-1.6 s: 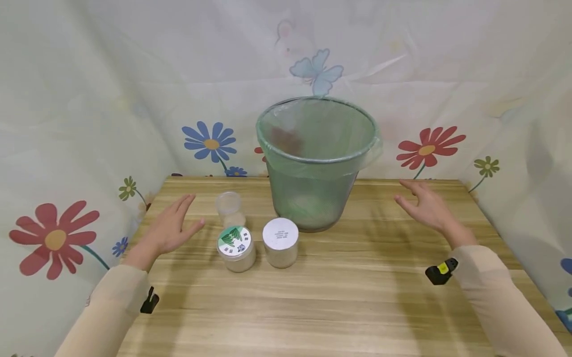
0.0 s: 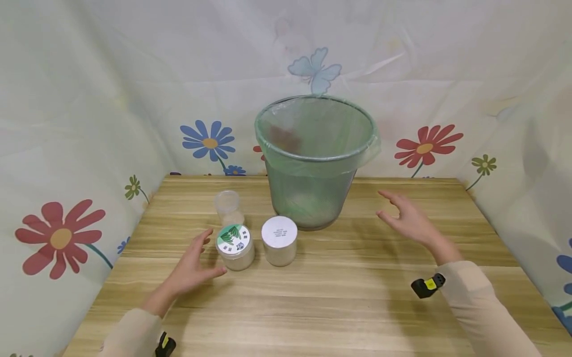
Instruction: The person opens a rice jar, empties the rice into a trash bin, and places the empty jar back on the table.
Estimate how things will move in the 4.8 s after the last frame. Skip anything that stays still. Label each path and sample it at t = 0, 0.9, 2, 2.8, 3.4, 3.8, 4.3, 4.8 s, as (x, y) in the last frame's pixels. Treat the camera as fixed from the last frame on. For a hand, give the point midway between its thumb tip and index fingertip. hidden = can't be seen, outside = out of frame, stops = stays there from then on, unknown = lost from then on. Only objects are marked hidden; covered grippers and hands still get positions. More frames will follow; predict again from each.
clear plastic rice jar: (237, 252) (236, 251) (236, 249) (235, 242) (241, 225) (253, 221) (273, 222) (288, 222)
jar lid with green and white label: (233, 239) (234, 239) (234, 237) (237, 228) (248, 213) (263, 210) (286, 213) (303, 215)
left hand: (226, 247) (241, 247) (240, 247) (239, 240) (244, 225) (258, 222) (277, 222) (290, 223)
right hand: (380, 201) (365, 208) (347, 214) (339, 214) (339, 210) (335, 207) (324, 204) (318, 203)

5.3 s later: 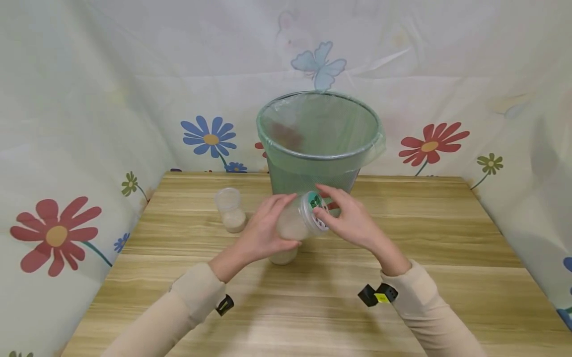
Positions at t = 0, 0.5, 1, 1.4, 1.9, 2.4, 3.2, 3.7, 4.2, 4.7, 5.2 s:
clear plastic rice jar: (299, 218) (305, 214) (307, 214) (308, 212) (309, 212) (307, 213) stops
jar lid with green and white label: (317, 212) (323, 207) (326, 206) (327, 205) (327, 205) (327, 207) (327, 211) (328, 210) (328, 209) (329, 212) (328, 214)
left hand: (302, 218) (308, 215) stops
right hand: (318, 198) (320, 200) (322, 200) (323, 200) (324, 200) (322, 204) (322, 211) (326, 206) (328, 206) (327, 210) (326, 213)

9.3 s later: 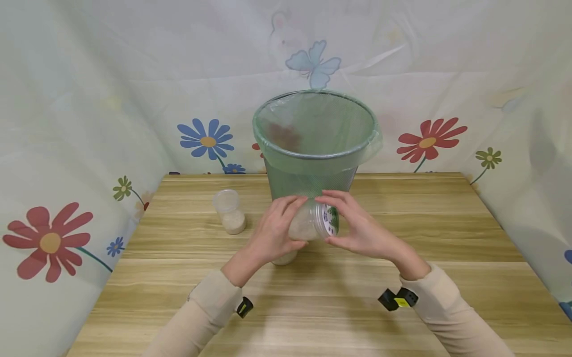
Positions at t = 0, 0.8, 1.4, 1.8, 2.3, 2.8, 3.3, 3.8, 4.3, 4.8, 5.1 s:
clear plastic rice jar: (306, 219) (304, 218) (299, 213) (295, 212) (290, 212) (286, 213) (283, 213) (276, 212) (264, 205) (245, 196) (234, 189)
jar lid with green and white label: (329, 219) (331, 220) (339, 214) (345, 219) (350, 226) (354, 228) (360, 221) (362, 216) stops
left hand: (310, 220) (309, 217) (300, 213) (296, 212) (292, 213) (286, 213) (283, 214) (277, 213) (264, 208) (246, 198) (236, 191)
right hand: (325, 219) (328, 221) (336, 213) (341, 218) (347, 223) (350, 224) (357, 216) (359, 211) (360, 213) (361, 209) (366, 198)

